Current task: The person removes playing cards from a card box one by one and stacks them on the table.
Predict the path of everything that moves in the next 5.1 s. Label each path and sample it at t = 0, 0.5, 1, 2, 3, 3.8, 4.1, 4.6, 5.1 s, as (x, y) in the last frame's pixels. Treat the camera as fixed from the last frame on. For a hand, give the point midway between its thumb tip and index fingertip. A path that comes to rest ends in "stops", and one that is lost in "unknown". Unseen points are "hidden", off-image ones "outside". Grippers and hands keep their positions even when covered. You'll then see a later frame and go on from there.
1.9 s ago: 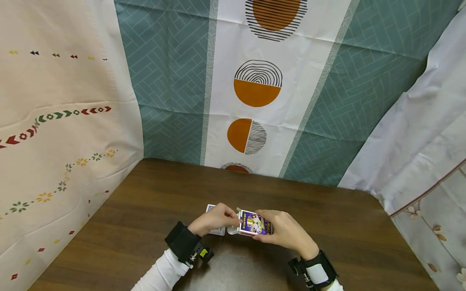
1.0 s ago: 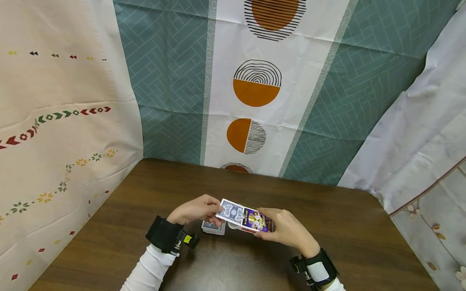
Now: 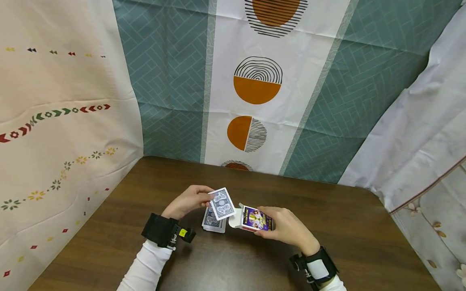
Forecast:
blue-backed playing card: (221, 204) (212, 212) (211, 213) (212, 214) (214, 222) stops
left hand: (211, 196) (205, 202) (205, 205) (204, 207) (238, 224) (233, 221) (229, 218) (224, 212) (221, 210)

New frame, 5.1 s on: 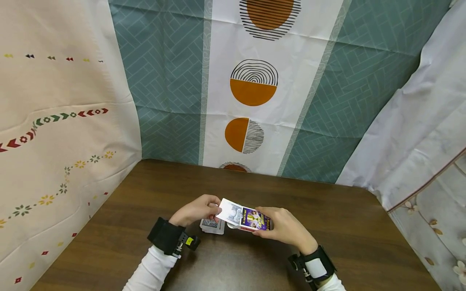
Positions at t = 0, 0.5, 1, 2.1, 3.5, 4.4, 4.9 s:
blue-backed playing card: (229, 212) (226, 208) (218, 210) (210, 217) (209, 217) (209, 217) hidden
blue-backed playing card: hidden hidden hidden hidden hidden (230, 213) (212, 214)
left hand: (219, 211) (214, 203) (209, 200) (204, 203) (236, 223) (223, 214) (207, 203)

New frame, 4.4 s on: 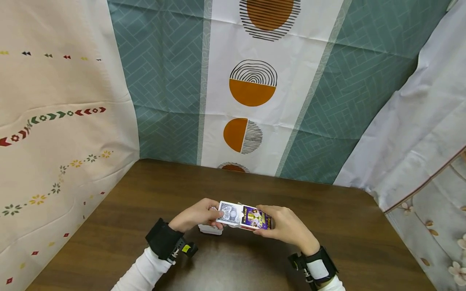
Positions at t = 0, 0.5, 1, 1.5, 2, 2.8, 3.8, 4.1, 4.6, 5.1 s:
blue-backed playing card: (229, 213) (211, 214) (207, 216) (209, 216) (209, 216) (209, 216) hidden hidden hidden hidden
blue-backed playing card: hidden hidden hidden hidden hidden (229, 203) (208, 212) (212, 214) stops
left hand: (222, 215) (205, 203) (202, 205) (225, 212) (236, 222) (214, 203) (203, 202) (224, 210) (236, 222) (232, 217)

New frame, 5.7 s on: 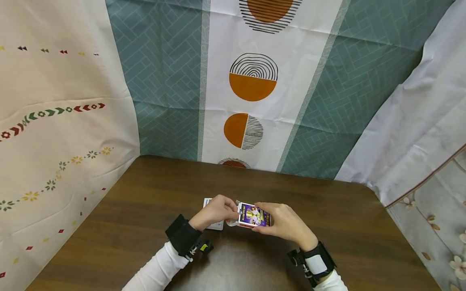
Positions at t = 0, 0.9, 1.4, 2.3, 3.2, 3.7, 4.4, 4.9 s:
blue-backed playing card: (236, 208) (232, 205) (223, 199) (213, 214) (213, 214) (213, 214) (213, 214) hidden
blue-backed playing card: hidden hidden hidden hidden hidden (233, 207) (206, 206) (211, 214)
left hand: (236, 216) (224, 203) (212, 191) (208, 196) (237, 216) (225, 208) (204, 195) (207, 202)

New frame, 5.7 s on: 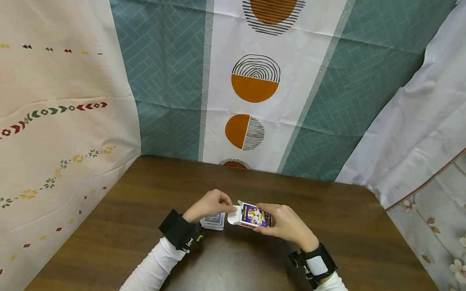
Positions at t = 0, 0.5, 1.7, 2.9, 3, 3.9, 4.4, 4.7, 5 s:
blue-backed playing card: hidden hidden (229, 205) (213, 210) (213, 209) (209, 211) (209, 211) (209, 211) hidden
blue-backed playing card: hidden hidden hidden hidden hidden hidden (228, 208) (217, 199) (209, 204)
left hand: (231, 211) (235, 216) (215, 202) (214, 198) (215, 199) (236, 217) (221, 209) (206, 196) (204, 193)

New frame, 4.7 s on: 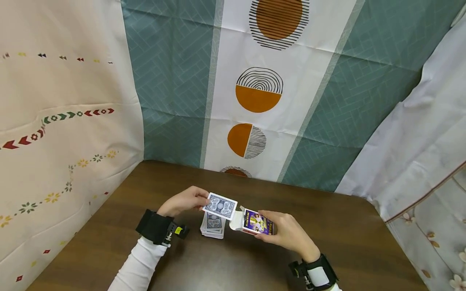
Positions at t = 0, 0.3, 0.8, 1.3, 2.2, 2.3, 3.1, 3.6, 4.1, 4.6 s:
blue-backed playing card: (221, 206) (212, 211) (212, 217) (215, 217) (216, 216) (216, 216) (216, 216) hidden hidden hidden
blue-backed playing card: hidden hidden hidden hidden hidden hidden (229, 211) (216, 209) (212, 214) (212, 215)
left hand: (208, 203) (206, 200) (209, 204) (210, 206) (238, 226) (238, 226) (220, 207) (208, 200) (206, 205) (206, 206)

